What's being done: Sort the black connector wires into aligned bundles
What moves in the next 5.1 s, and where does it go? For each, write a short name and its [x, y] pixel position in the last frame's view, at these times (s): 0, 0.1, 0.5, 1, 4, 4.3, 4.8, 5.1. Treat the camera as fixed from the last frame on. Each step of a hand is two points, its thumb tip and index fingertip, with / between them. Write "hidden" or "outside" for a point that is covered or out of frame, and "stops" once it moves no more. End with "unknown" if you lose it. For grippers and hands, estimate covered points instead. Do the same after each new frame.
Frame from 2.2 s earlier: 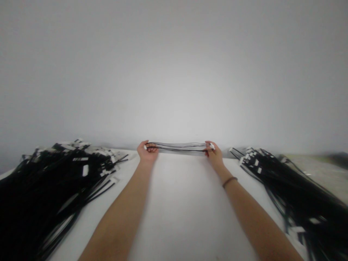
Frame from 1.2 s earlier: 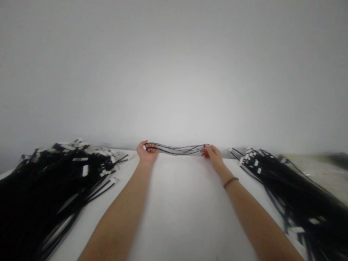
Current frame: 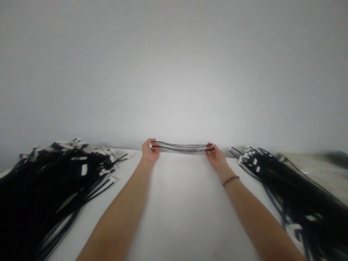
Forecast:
left hand: [155, 140]/[150, 144] [155, 140]/[150, 144] [153, 140]/[149, 145] [156, 133]/[152, 134] [207, 200]/[206, 188] [183, 149]/[183, 150] [178, 147]/[178, 147] [178, 148]/[179, 147]
right hand: [213, 145]/[212, 146] [213, 144]/[211, 145] [210, 142]/[204, 145] [208, 146]/[209, 154] [282, 183]/[281, 182] [288, 175]/[286, 176] [304, 163]/[305, 168] [322, 153]/[323, 159]

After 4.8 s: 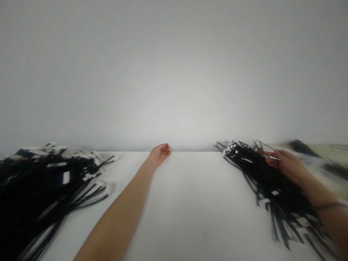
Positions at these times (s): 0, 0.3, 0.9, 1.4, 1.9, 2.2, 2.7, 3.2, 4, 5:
black wire harness with white connectors: [270, 158] [273, 156] [260, 145] [203, 185] [203, 187] [203, 189] [188, 182] [181, 178] [176, 175] [177, 177]
left hand: [168, 146]/[167, 145] [168, 146]/[168, 146] [169, 145]/[170, 145] [175, 150]/[177, 148] [172, 163]/[178, 150] [174, 158]/[176, 148] [169, 152]/[173, 143] [172, 149]/[173, 149] [166, 155]/[169, 154] [169, 153]/[172, 150]
right hand: [271, 151]/[272, 154] [282, 142]/[282, 146] [283, 118]/[273, 122] [189, 168]/[186, 167] [229, 229]/[212, 230] [218, 235]/[217, 232] [194, 228]/[191, 220] [178, 148]/[178, 151] [183, 150]/[181, 150] [182, 156]/[179, 153]

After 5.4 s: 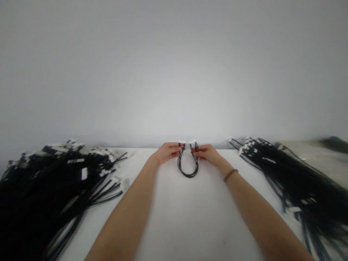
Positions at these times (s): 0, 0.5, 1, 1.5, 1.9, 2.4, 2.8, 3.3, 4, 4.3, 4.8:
black wire harness with white connectors: [189, 175] [189, 175] [189, 175] [183, 173] [180, 168] [182, 170] [185, 162] [189, 171] [189, 174] stops
left hand: [182, 149]/[184, 145] [182, 148]/[184, 144] [182, 148]/[185, 145] [184, 143]/[186, 145] [188, 140]/[187, 145] [184, 141]/[181, 143] [176, 141]/[179, 142] [182, 148]/[184, 147] [184, 152]/[187, 152] stops
right hand: [195, 154]/[191, 151] [194, 154]/[191, 151] [193, 155]/[191, 151] [191, 151]/[189, 147] [189, 145]/[186, 146] [191, 148]/[189, 151] [198, 149]/[197, 146] [193, 151]/[192, 148] [189, 152]/[189, 152] stops

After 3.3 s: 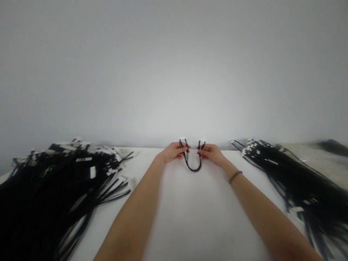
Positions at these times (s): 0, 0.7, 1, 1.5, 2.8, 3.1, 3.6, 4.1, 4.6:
black wire harness with white connectors: [194, 170] [195, 173] [195, 173] [195, 174] [196, 173] [196, 174] [196, 174] [203, 172] [201, 187]
left hand: [188, 148]/[189, 148] [190, 152]/[193, 152] [190, 153]/[193, 152] [190, 153]/[192, 153] [190, 153]/[193, 151] [189, 153]/[193, 151] [190, 153]/[193, 151] [185, 155]/[194, 155] [192, 147]/[191, 149]

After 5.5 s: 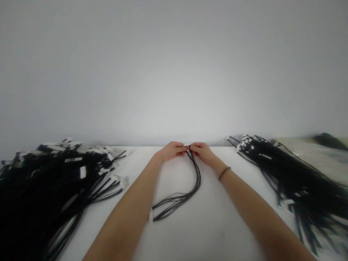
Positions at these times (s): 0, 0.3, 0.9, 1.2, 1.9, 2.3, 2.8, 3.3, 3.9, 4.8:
left hand: [187, 149]/[187, 151] [185, 147]/[187, 149] [185, 146]/[184, 149] [184, 148]/[182, 148] [185, 147]/[185, 148] [186, 150]/[183, 148] [185, 150]/[183, 149] [187, 155]/[188, 153] [188, 157]/[189, 153] [187, 146]/[188, 148]
right hand: [190, 149]/[191, 151] [190, 151]/[190, 149] [189, 152]/[190, 150] [189, 152]/[189, 150] [190, 152]/[190, 151] [189, 153]/[189, 151] [185, 158]/[184, 153] [187, 155]/[186, 142] [188, 151]/[186, 147] [184, 156]/[184, 143]

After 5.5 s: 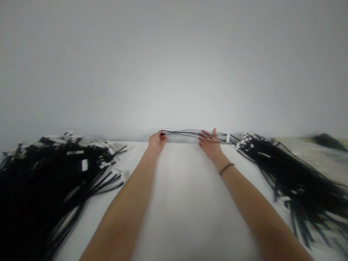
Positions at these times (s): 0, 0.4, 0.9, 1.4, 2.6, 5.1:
left hand: [162, 131]/[162, 132] [158, 130]/[156, 130] [156, 130]/[150, 129] [154, 130]/[150, 130] [158, 130]/[155, 130] [257, 154]/[257, 151]
right hand: [213, 129]/[202, 132] [217, 129]/[207, 129] [215, 129]/[213, 132] [214, 132]/[220, 127] [202, 140]/[203, 134] [197, 142]/[197, 141]

